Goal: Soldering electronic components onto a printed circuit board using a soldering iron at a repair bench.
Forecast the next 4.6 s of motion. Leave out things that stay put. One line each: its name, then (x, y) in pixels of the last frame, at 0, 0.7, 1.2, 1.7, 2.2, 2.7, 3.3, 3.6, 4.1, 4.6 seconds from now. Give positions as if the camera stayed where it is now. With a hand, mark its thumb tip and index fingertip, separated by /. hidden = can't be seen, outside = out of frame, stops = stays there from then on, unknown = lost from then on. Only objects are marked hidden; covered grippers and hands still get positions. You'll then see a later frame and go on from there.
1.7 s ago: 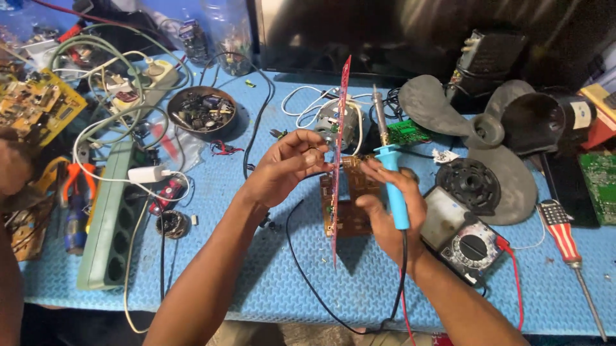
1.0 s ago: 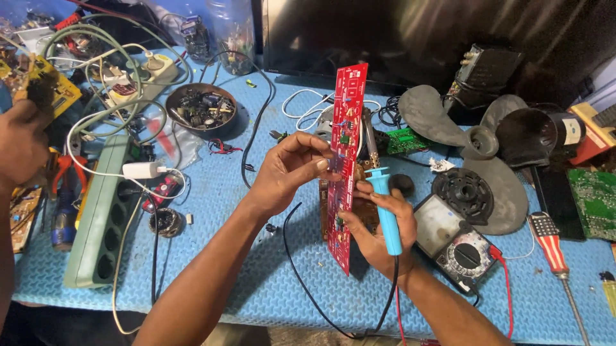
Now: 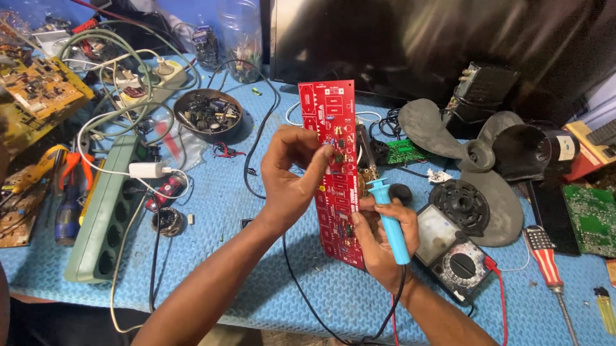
long red circuit board: (337, 178) (348, 168) (357, 156) (345, 179) (332, 190) (331, 193) (328, 194) (327, 194) (324, 192) (322, 193)
blue-handled soldering iron: (383, 200) (385, 203) (385, 206) (414, 181) (423, 171) (411, 169) (408, 169) stops
left hand: (329, 147)/(314, 145) (362, 167)/(328, 128) (376, 185)/(347, 135) (346, 207)/(342, 166) (340, 209)/(357, 186) (340, 219)/(358, 194) (356, 227)/(350, 205) (358, 224)/(354, 217) (357, 216)/(352, 221) (358, 211)/(349, 219)
right hand: (358, 219)/(377, 211) (354, 223)/(378, 214) (354, 225)/(380, 218) (402, 202)/(415, 190) (432, 212)/(424, 177) (415, 195)/(413, 172) (401, 193)/(412, 173) (398, 194)/(411, 174) (397, 198)/(413, 179) (396, 197)/(410, 179)

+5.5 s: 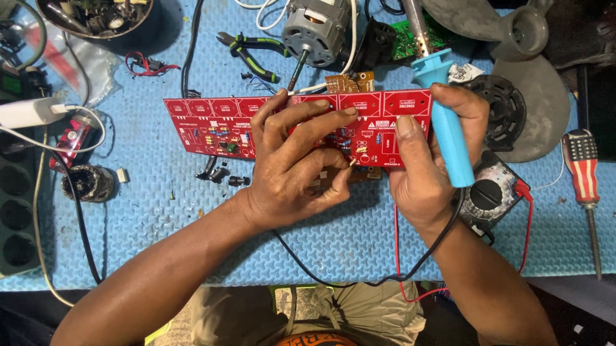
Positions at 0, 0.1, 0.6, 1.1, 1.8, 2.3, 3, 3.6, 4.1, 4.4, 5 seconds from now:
long red circuit board: (296, 127) (298, 127) (296, 126) (298, 123) (295, 123) (297, 121) (298, 121) (294, 118) (287, 107) (288, 105) (289, 94)
blue-handled soldering iron: (436, 83) (436, 84) (435, 81) (434, 78) (433, 77) (433, 76) (433, 73) (437, 71) (432, 58) (433, 57) (441, 64)
left hand: (350, 161)/(337, 166) (348, 159)/(338, 166) (355, 162)/(345, 162) (356, 156)/(340, 160) (298, 97)/(294, 101) (301, 101)/(299, 102) (313, 192)/(333, 171) (340, 176)/(330, 68) (317, 156)/(316, 68) (314, 137)/(313, 61) (314, 125)/(299, 53)
right hand: (409, 125)/(438, 95) (410, 124)/(436, 95) (408, 124)/(436, 95) (409, 119)/(436, 89) (410, 115)/(433, 87) (410, 112)/(432, 86) (410, 109)/(434, 80) (408, 105)/(435, 78) (377, 106)/(430, 60) (412, 102)/(433, 60) (374, 116)/(426, 74)

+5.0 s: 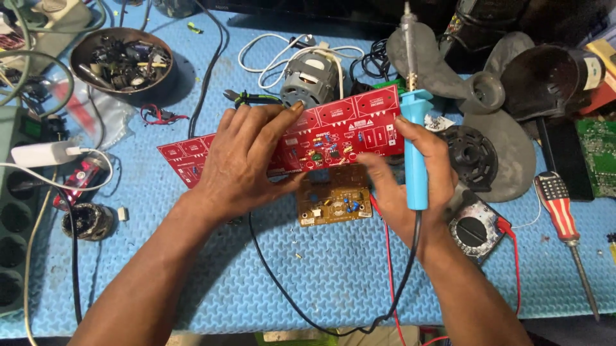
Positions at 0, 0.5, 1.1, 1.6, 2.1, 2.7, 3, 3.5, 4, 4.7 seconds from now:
right hand: (362, 159)/(403, 124) (346, 163)/(396, 122) (347, 159)/(393, 123) (346, 161)/(393, 125) (349, 160)/(393, 125) (349, 158)/(391, 126) (347, 158)/(389, 126) (348, 166)/(398, 139) (345, 167)/(398, 141) (350, 166)/(399, 148)

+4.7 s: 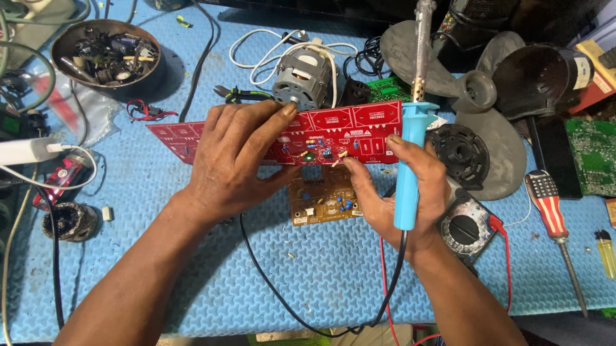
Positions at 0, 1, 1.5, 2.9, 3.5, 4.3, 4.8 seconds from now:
left hand: (301, 155)/(290, 109) (302, 156)/(290, 110) (303, 156)/(291, 110) (303, 158)/(291, 110) (303, 159)/(294, 111) (308, 166)/(295, 110) (311, 174)/(297, 109)
right hand: (347, 164)/(397, 146) (337, 166)/(397, 141) (336, 168)/(396, 139) (337, 166)/(395, 138) (356, 163)/(399, 138) (370, 148)/(401, 126) (376, 152)/(407, 127)

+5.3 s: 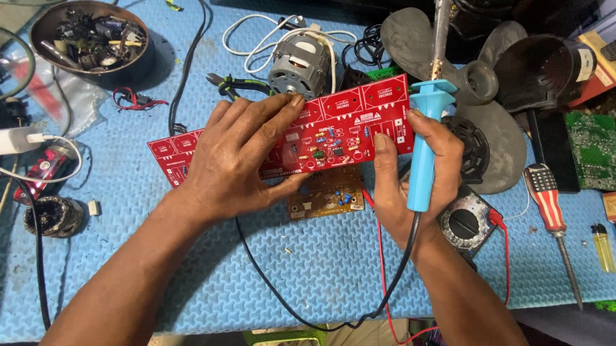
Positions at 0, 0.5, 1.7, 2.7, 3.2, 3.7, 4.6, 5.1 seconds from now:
left hand: (312, 167)/(299, 102) (313, 165)/(299, 103) (314, 164)/(299, 101) (313, 163)/(300, 101) (313, 164)/(299, 101) (314, 165)/(300, 101) (306, 174)/(321, 137) (303, 173)/(320, 139)

